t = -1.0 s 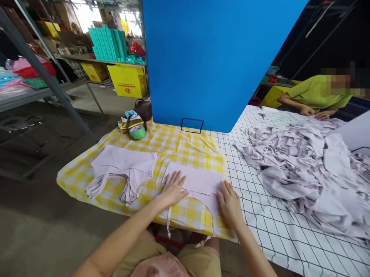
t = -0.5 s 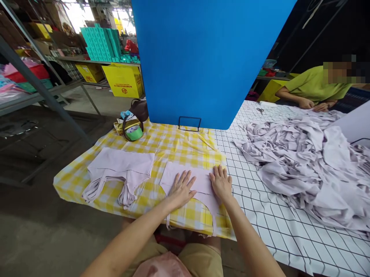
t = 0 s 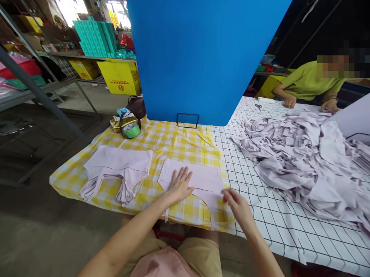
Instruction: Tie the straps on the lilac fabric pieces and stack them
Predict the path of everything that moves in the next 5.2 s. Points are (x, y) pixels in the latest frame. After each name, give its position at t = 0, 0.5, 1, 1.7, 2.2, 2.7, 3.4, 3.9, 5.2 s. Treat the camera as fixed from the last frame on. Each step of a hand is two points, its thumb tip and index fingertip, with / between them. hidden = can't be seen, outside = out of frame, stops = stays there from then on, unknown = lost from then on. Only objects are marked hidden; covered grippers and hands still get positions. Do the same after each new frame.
left hand: (193, 187)/(192, 173) (214, 208)/(209, 182) (214, 209)/(209, 181) (241, 227)/(248, 218) (247, 223)/(242, 234) (238, 217)/(237, 226) (204, 189)/(205, 189) (206, 186)/(205, 186) (205, 185)/(204, 185)
right hand: (226, 191)/(221, 194) (209, 236)/(205, 250) outside/(236, 270) (265, 249)/(253, 238) (250, 224)/(238, 218) (238, 211)/(228, 209) (223, 194)/(219, 194) (213, 186)/(207, 186) (207, 181)/(206, 183)

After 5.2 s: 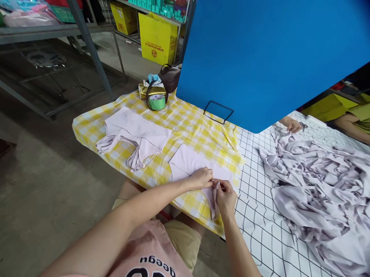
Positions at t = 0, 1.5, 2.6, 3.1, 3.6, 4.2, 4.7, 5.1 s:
lilac camisole with straps: (200, 171) (201, 173) (204, 177) (207, 178) (206, 177) (204, 174) stops
left hand: (212, 184)/(210, 183) (206, 185)/(212, 188) (181, 185)/(189, 171) (183, 179)/(189, 172) (196, 187)/(192, 193) (184, 183)/(180, 188) (188, 174)/(188, 175) (190, 170)/(190, 171)
right hand: (218, 181)/(214, 182) (221, 225)/(222, 219) (184, 234)/(181, 219) (203, 199)/(194, 197) (194, 190)/(192, 201) (188, 188)/(182, 190) (197, 173)/(196, 177) (195, 171)/(193, 175)

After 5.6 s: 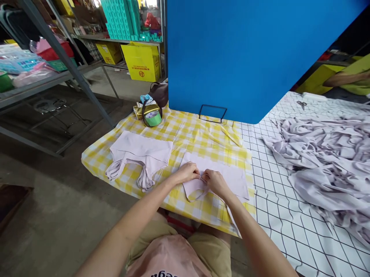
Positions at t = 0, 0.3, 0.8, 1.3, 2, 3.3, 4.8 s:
lilac camisole with straps: (214, 175) (214, 176) (214, 178) (216, 179) (212, 178) (207, 199) (206, 197)
left hand: (200, 177)/(200, 178) (199, 176)/(200, 178) (196, 178)/(199, 179) (190, 174)/(196, 177) (188, 160)/(187, 159) (166, 198)/(176, 201) (197, 148)/(198, 148)
right hand: (206, 176)/(203, 180) (205, 176)/(202, 179) (203, 187)/(204, 187) (191, 227)/(189, 214) (242, 176)/(246, 177) (244, 226)/(240, 227) (231, 163)/(232, 160)

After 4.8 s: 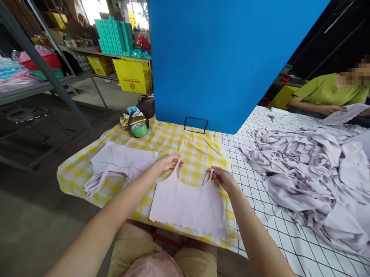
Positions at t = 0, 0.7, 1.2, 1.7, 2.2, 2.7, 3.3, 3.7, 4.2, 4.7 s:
lilac camisole with straps: (190, 206) (190, 205) (188, 204) (189, 205) (195, 204) (120, 186) (134, 162) stops
left hand: (181, 158)/(182, 158) (157, 188)/(166, 187) (154, 202)/(159, 203) (148, 213)/(156, 213) (152, 177)/(154, 180) (38, 153)/(47, 153) (108, 143)/(109, 145) (111, 145)/(110, 145) (111, 142)/(110, 145) (126, 151)/(125, 142)
right hand: (212, 171)/(213, 168) (232, 210)/(219, 203) (229, 226)/(216, 221) (226, 229)/(216, 224) (241, 200)/(236, 200) (162, 177)/(160, 185) (161, 155)/(158, 157) (160, 158)/(158, 158) (158, 161)/(156, 164) (156, 161)/(154, 164)

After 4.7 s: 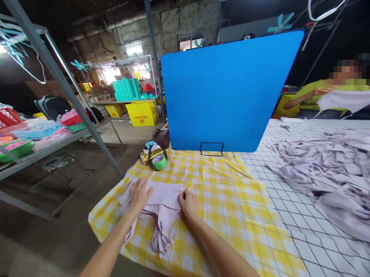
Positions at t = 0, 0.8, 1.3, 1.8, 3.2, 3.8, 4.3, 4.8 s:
lilac camisole with straps: hidden hidden (369, 224) (239, 259) (219, 246) (238, 243) (225, 238) (240, 231)
left hand: (151, 186)/(149, 177) (180, 249)/(185, 236) unknown
right hand: (182, 194)/(181, 198) (295, 257)/(285, 250) outside/(358, 228) (265, 245)/(250, 240) (238, 236)/(234, 244) (262, 215)/(269, 224) (230, 234)/(229, 231) (256, 211)/(259, 213)

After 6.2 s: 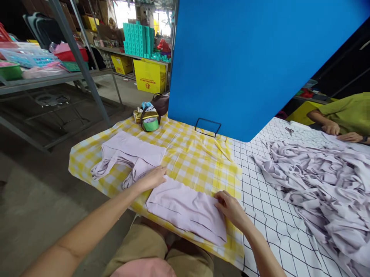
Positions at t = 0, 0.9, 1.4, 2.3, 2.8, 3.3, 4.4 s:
lilac camisole with straps: (188, 208) (242, 195) hidden (202, 199) (201, 193) (198, 190) (198, 190)
left hand: (164, 179)/(167, 177) (184, 147)/(177, 142) (178, 113)/(158, 119) (181, 170)/(176, 168) (176, 166)/(180, 157) (180, 172)/(184, 159) (219, 221)/(220, 197)

